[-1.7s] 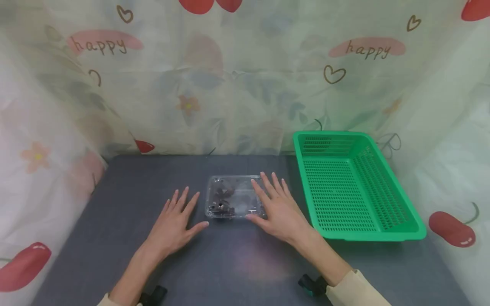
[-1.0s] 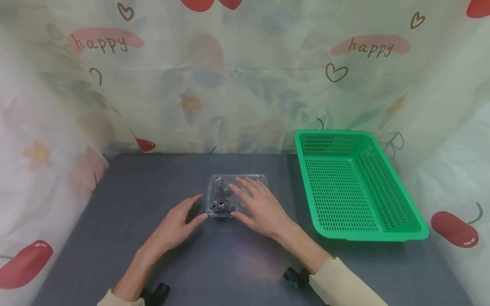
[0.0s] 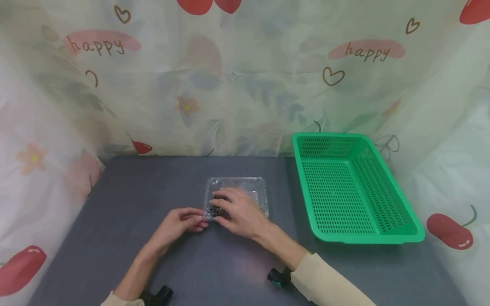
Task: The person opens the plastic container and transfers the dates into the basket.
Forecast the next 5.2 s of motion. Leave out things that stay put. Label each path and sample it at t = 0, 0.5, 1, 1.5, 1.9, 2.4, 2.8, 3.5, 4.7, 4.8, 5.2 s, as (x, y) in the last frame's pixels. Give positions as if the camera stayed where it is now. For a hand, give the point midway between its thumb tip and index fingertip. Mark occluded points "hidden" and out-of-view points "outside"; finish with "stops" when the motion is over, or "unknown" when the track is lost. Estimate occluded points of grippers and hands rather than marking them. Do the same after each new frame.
right hand: (214, 208) (212, 211) (210, 213) (208, 214) (208, 214) (207, 213) (207, 209) (207, 195) (230, 160) (235, 158) (249, 155)

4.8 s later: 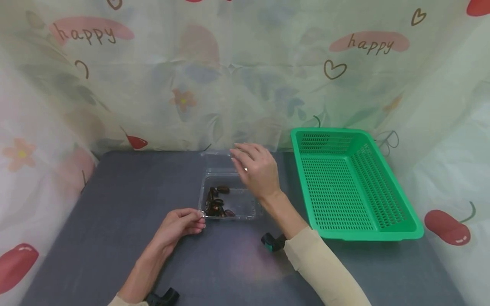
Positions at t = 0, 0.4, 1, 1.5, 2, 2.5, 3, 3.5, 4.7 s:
left hand: (205, 213) (205, 214) (204, 205) (208, 202) stops
right hand: (233, 154) (247, 150) (257, 151) (256, 157) (255, 162) (249, 168) (231, 178) (226, 184) (220, 190)

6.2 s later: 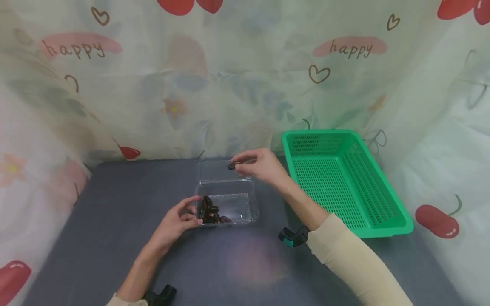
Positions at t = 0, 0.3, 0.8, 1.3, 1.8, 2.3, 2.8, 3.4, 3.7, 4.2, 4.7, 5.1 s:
dark brown date: (233, 166) (247, 158) (277, 144) (294, 141) (295, 150) (297, 157) stops
right hand: (235, 165) (249, 156) (279, 143) (294, 141) (295, 149) (298, 157) (297, 160) (300, 156) (298, 145) (281, 139) (253, 155) (240, 167)

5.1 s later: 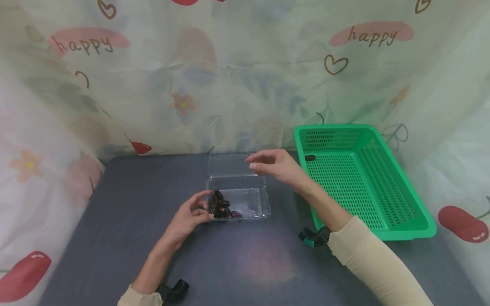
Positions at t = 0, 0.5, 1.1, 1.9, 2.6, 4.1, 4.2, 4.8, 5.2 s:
dark brown date: (224, 203) (224, 203) (224, 203) (224, 203) (225, 203) (240, 170) (246, 166) (279, 147) (300, 139)
right hand: (250, 164) (238, 177) (232, 187) (226, 197) (224, 200) (240, 170) (247, 165) (279, 147) (300, 139)

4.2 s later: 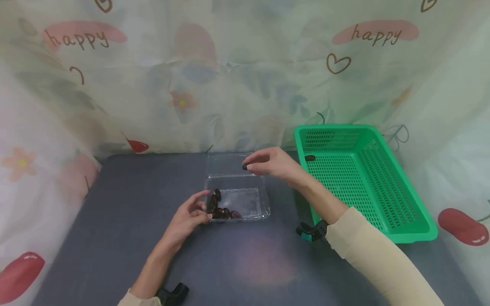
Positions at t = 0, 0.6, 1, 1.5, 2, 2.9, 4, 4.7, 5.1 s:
dark brown date: (246, 167) (279, 148) (300, 140) (322, 140) (326, 147) (324, 158) stops
right hand: (246, 165) (279, 147) (300, 139) (320, 139) (325, 147) (324, 157) (320, 139) (295, 133) (273, 144)

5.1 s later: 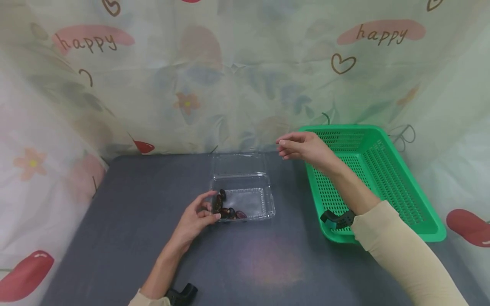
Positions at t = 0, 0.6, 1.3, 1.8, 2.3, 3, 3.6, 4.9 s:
reddish-brown date: (240, 214) (240, 214) (240, 214) (240, 214) (240, 214) (240, 214) (237, 205) (291, 161)
right hand: (277, 144) (254, 164) (242, 188) (238, 198) (239, 204) (238, 212) (235, 202) (289, 160)

